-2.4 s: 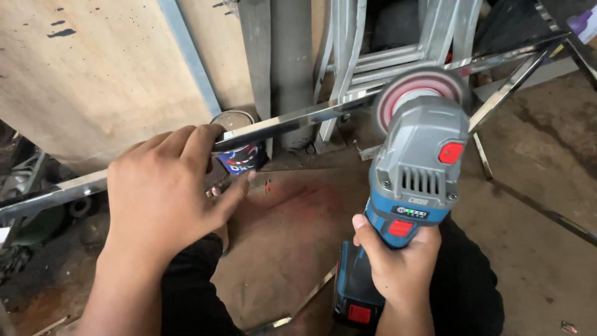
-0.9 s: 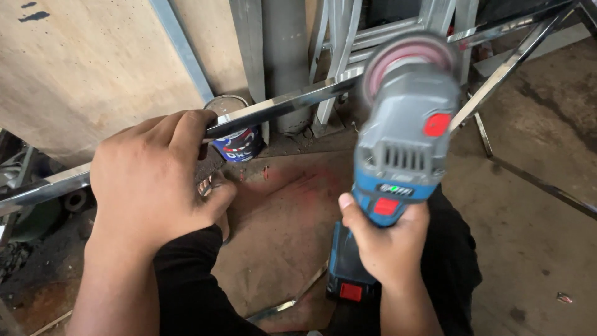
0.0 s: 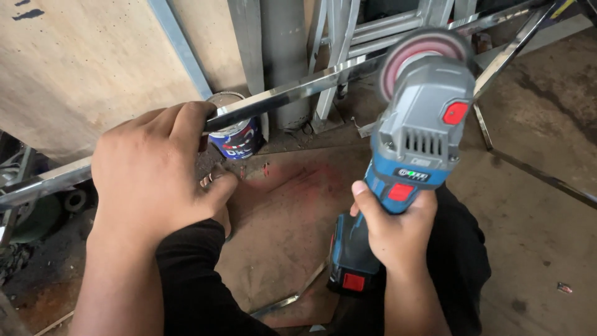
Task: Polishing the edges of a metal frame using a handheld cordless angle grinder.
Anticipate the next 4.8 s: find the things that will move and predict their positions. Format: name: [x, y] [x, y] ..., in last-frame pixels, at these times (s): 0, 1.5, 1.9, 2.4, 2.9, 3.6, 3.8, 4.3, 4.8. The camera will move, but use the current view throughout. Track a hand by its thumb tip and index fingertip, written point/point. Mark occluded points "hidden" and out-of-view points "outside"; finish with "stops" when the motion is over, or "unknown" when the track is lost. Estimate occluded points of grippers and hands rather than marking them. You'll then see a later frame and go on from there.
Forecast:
blue and gray cordless angle grinder: [413, 157] [373, 170] [322, 189] [354, 178] [378, 162] [380, 157] [402, 148] [375, 160] [304, 193]
left hand: [222, 173]/[205, 121] [220, 178]/[206, 119] [220, 177]/[206, 118] [215, 176]/[205, 122] [225, 170]/[203, 120] [229, 164]/[203, 115] [228, 167]/[203, 115] [229, 162]/[202, 119] [227, 170]/[205, 119]
right hand: [357, 182]/[366, 203] [320, 189]/[355, 167] [287, 214]/[317, 182] [304, 197]/[349, 167] [322, 173]/[355, 154] [327, 156]/[327, 165] [345, 150]/[370, 139] [327, 171]/[361, 152] [279, 210]/[317, 178]

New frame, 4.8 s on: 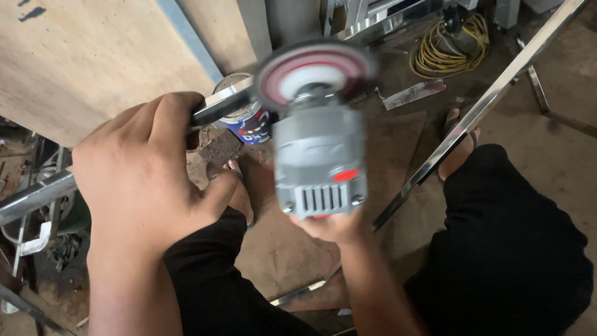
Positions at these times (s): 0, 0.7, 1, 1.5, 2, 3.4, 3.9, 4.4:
blue and gray cordless angle grinder: [320, 182] [397, 150] [421, 132] [429, 125] [416, 128] [437, 112] [434, 109] [413, 105]
left hand: [225, 168]/[194, 111] [223, 164]/[190, 114] [216, 164]/[185, 113] [199, 154]/[171, 114] [193, 155]/[170, 116] [200, 154]/[179, 117] [202, 154]/[179, 120] [199, 132]/[175, 115]
right hand: [294, 202]/[334, 165] [346, 174]/[386, 143] [363, 161]/[394, 136] [367, 158]/[396, 150] [365, 160]/[409, 120] [371, 153]/[397, 155] [366, 153]/[393, 151] [358, 149]/[381, 166]

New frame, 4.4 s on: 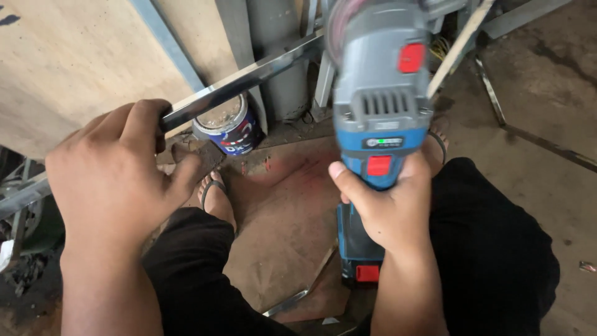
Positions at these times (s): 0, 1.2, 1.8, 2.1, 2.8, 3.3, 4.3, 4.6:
blue and gray cordless angle grinder: [382, 121] [459, 101] [445, 93] [464, 85] [428, 129] [447, 120] [428, 123] [485, 86]
left hand: [184, 144]/[160, 128] [193, 161]/[168, 141] [186, 166]/[163, 125] [184, 169]/[166, 138] [189, 167]/[165, 135] [189, 172]/[165, 136] [181, 168]/[163, 132] [186, 167]/[164, 132]
right hand: [336, 161]/[356, 176] [405, 141]/[416, 172] [397, 142]/[418, 168] [402, 146]/[413, 170] [385, 175]/[401, 180] [391, 162]/[403, 186] [381, 159]/[393, 170] [419, 126]/[432, 135]

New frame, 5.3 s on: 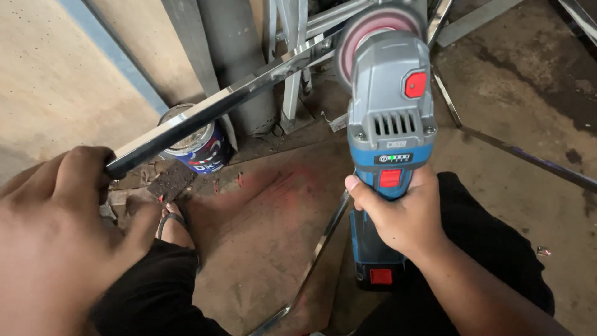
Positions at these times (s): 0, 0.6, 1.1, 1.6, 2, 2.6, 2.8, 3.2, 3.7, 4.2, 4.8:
blue and gray cordless angle grinder: [392, 140] [399, 134] [411, 121] [400, 133] [363, 161] [317, 178] [342, 159] [315, 175] [315, 166] [302, 173] [280, 187]
left hand: [137, 200]/[108, 172] [138, 205]/[109, 170] [145, 204]/[115, 161] [143, 198]/[113, 160] [152, 194]/[116, 165] [146, 191]/[104, 172] [138, 189]/[105, 164] [129, 187]/[98, 167] [146, 190]/[107, 164] [143, 186]/[111, 168] [143, 183]/[108, 159]
right hand: [351, 178]/[363, 195] [353, 171]/[364, 194] [358, 158]/[371, 180] [352, 167]/[367, 177] [332, 190]/[349, 174] [299, 210]/[319, 179] [305, 194]/[327, 188] [285, 208]/[305, 187] [279, 199]/[300, 185] [273, 207]/[290, 184] [261, 220]/[276, 186]

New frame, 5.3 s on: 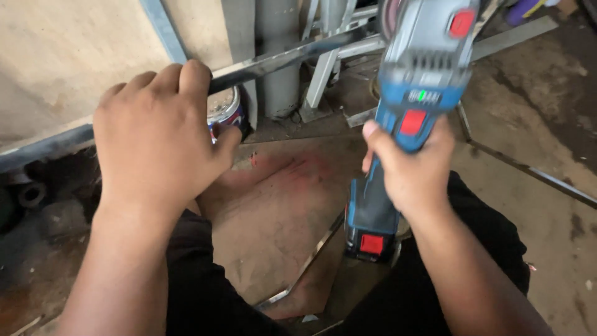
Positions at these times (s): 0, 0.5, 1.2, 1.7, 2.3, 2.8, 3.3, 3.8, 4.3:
blue and gray cordless angle grinder: [422, 93] [467, 117] [396, 124] [378, 131] [335, 148] [345, 143] [350, 140] [377, 127] [311, 157]
left hand: [219, 123]/[189, 99] [226, 120]/[199, 108] [216, 127]/[183, 111] [209, 123]/[181, 111] [213, 122]/[182, 107] [209, 118]/[182, 107] [211, 121]/[183, 104] [213, 122]/[182, 108] [216, 123]/[182, 109]
right hand: [368, 123]/[386, 129] [401, 139]/[399, 153] [351, 152]/[363, 154] [337, 155]/[350, 150] [307, 173]/[328, 159] [311, 171]/[330, 160] [314, 170]/[328, 166] [330, 154]/[341, 169] [291, 183]/[309, 160]

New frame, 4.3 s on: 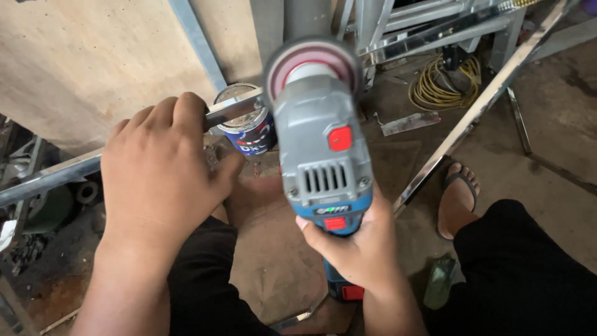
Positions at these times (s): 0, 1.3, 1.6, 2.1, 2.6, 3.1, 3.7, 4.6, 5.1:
blue and gray cordless angle grinder: [326, 187] [393, 165] [398, 162] [366, 171] [402, 157] [382, 171] [364, 182] [354, 178] [428, 148]
right hand: [304, 216]/[324, 190] [353, 189]/[373, 170] [348, 189]/[363, 185] [322, 202]/[340, 190] [346, 188]/[361, 202] [338, 200]/[357, 185] [320, 205]/[343, 189] [312, 206]/[330, 201] [368, 174]/[384, 185]

